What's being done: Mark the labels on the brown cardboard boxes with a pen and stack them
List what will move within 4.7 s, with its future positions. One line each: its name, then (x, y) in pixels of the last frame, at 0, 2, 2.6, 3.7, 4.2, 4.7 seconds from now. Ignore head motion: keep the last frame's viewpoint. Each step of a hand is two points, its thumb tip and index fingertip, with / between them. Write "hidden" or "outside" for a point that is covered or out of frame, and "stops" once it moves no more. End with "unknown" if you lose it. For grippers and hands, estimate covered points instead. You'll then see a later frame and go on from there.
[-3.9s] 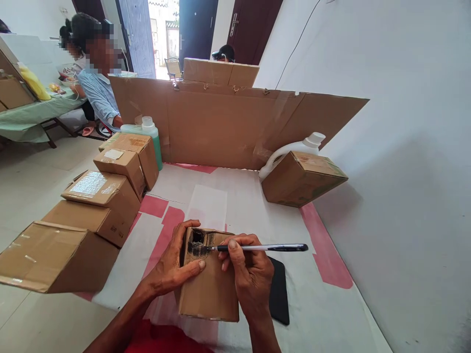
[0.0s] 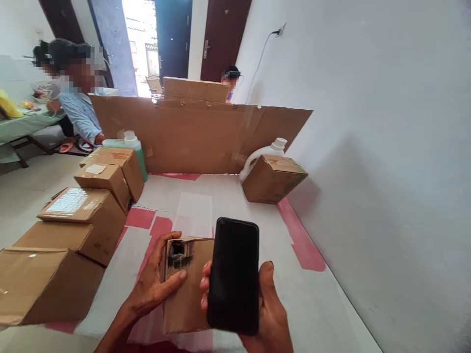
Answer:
small brown cardboard box with black mark: (188, 286) (213, 227) (293, 198) (284, 201) stops
black smartphone: (234, 277) (264, 271) stops
long brown cardboard box with black mark: (44, 286) (44, 286) (44, 286) (44, 286) (44, 286) (35, 314)
left hand: (185, 268)/(179, 237) (194, 263)/(180, 231) (284, 215)/(264, 194) (184, 274)/(180, 236) outside outside/(70, 318)
right hand: (264, 258)/(213, 261) (234, 241)/(225, 236) (299, 210)/(294, 207) unknown

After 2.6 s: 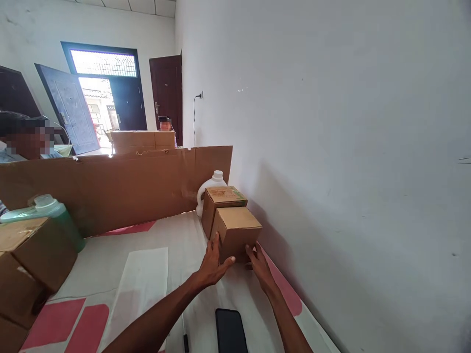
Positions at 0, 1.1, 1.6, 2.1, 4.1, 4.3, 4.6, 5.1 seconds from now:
small brown cardboard box with black mark: (235, 233) (227, 238) stops
long brown cardboard box with black mark: outside outside outside outside (127, 323) (130, 310) outside outside
left hand: (234, 256)/(215, 232) outside unknown

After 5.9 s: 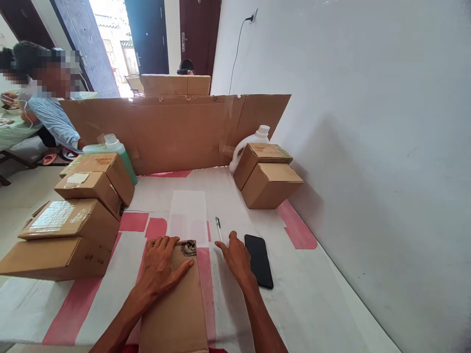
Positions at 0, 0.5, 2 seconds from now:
black and white pen: (219, 230) (221, 237) (215, 241)
left hand: (189, 257)/(181, 242) (197, 263)/(181, 249) (154, 255)/(147, 237)
right hand: (216, 240)/(220, 244) (202, 235)/(203, 240) (228, 250)/(234, 251)

